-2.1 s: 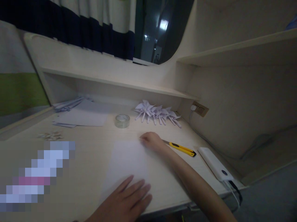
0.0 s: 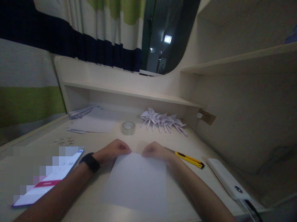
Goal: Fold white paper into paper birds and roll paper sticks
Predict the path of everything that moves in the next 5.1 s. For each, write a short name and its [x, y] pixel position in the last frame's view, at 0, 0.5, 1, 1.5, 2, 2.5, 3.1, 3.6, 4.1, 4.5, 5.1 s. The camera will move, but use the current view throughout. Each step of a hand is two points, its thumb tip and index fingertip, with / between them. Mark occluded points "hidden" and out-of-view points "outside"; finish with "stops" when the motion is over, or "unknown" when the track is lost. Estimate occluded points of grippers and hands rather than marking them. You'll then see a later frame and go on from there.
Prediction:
white paper sheet: [137, 180] [135, 177] [135, 177] [145, 178] [139, 177] [134, 172] [134, 170] [144, 149] [136, 167] stops
left hand: [133, 152]/[130, 157] [129, 150]/[126, 155] [131, 153]/[126, 159] [126, 155]/[122, 160] [133, 153]/[128, 159] [127, 149]/[124, 153] [128, 147]/[124, 152] [118, 156]/[125, 151] [97, 183]/[110, 181] [113, 182]/[125, 176] [131, 188]/[141, 171]
right hand: [143, 156]/[143, 158] [161, 157]/[160, 158] [145, 157]/[147, 158] [153, 155]/[153, 157] [149, 155]/[150, 156] [162, 154]/[160, 156] [152, 149]/[152, 150] [171, 157]/[164, 152] [163, 187]/[159, 183] [160, 189]/[154, 185] [160, 204]/[150, 188]

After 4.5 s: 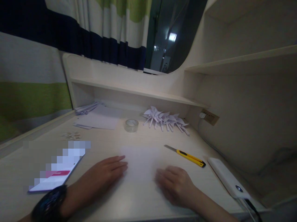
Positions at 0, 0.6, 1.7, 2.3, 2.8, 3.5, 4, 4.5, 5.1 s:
white paper sheet: [141, 163] [140, 162] [140, 161] [138, 161] [140, 160] [140, 159] [140, 159] [135, 159] [133, 160]
yellow utility knife: [189, 157] [189, 157] [189, 157] [184, 154] [170, 143] [162, 143] [166, 140] [161, 147] [161, 147]
left hand: [118, 174]/[129, 170] [134, 181]/[143, 166] [137, 156]/[138, 145] [142, 152]/[144, 145] [142, 153]/[144, 145] [142, 154]/[144, 144] [141, 148]/[142, 144] [136, 148]/[131, 139] [126, 142]/[124, 134]
right hand: [162, 183]/[156, 180] [162, 197]/[152, 182] [175, 180]/[167, 166] [182, 154]/[180, 152] [161, 140]/[163, 142] [154, 137]/[156, 137] [159, 140]/[160, 138] [158, 149]/[157, 146] [158, 149]/[157, 146]

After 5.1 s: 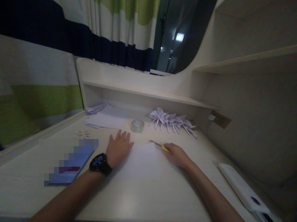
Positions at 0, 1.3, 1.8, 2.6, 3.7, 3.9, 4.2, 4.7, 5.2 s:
yellow utility knife: [167, 149] [169, 147] [168, 161] [169, 176] [167, 181] [167, 181] [166, 181] stops
left hand: [132, 142]/[130, 135] [140, 150]/[143, 151] [143, 145]/[146, 143] [152, 167]/[157, 157] [154, 172]/[157, 157] unknown
right hand: [164, 151]/[163, 148] [169, 152]/[164, 146] [167, 166]/[163, 160] [172, 178]/[166, 174] [170, 188]/[168, 187] stops

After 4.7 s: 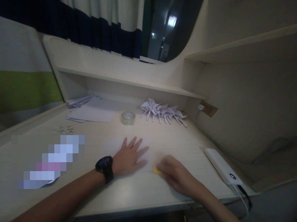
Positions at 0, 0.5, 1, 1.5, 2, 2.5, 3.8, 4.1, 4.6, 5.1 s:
yellow utility knife: [157, 170] [156, 171] [158, 173] [162, 166] [160, 166] [159, 166] [153, 168] [152, 168] [150, 170] [146, 170]
left hand: [147, 163]/[149, 148] [137, 165]/[144, 153] unknown
right hand: [164, 174]/[158, 173] [163, 174]/[158, 174] [164, 177]/[159, 177] [166, 169]/[160, 166] [165, 168]/[158, 165] [165, 169]/[158, 165] [159, 171]/[153, 170] [158, 170]/[150, 168] [156, 174]/[149, 171] [152, 171]/[146, 170]

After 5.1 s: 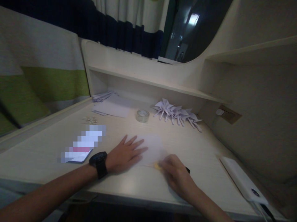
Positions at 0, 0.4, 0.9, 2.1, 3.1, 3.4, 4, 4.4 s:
white paper sheet: [143, 151] [143, 152] [144, 152] hidden [142, 150] [144, 148] [149, 147] [147, 145]
yellow utility knife: [159, 166] [158, 169] [153, 171] [141, 176] [169, 173] [188, 157] [223, 159] [223, 159]
right hand: [165, 169]/[159, 167] [164, 170]/[157, 166] [162, 173]/[154, 169] [153, 176]/[145, 172] [177, 172]/[169, 166] [188, 158]/[182, 153] [175, 143]/[171, 141] [162, 135]/[162, 138]

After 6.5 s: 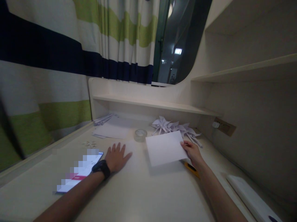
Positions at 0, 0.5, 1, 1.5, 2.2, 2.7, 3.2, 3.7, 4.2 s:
white paper sheet: [166, 148] [164, 147] [164, 141] [154, 144] [155, 163] [155, 165] [156, 164] [158, 165] [161, 162]
white paper half sheet: [115, 160] [113, 152] [114, 147] stops
left hand: [131, 154]/[125, 146] [127, 145]/[126, 138] [155, 156]/[157, 144] [145, 144]/[150, 150] [144, 145]/[142, 142] [143, 147]/[140, 148] [142, 144]/[141, 148] [142, 146]/[141, 148] [141, 147]/[142, 145]
right hand: [180, 142]/[181, 143] [180, 142]/[180, 141] [170, 138]/[172, 132] [165, 145]/[163, 143] [163, 158]/[163, 155] [165, 159]/[162, 155] [164, 160]/[162, 157] [164, 158]/[162, 154] [168, 158]/[164, 151]

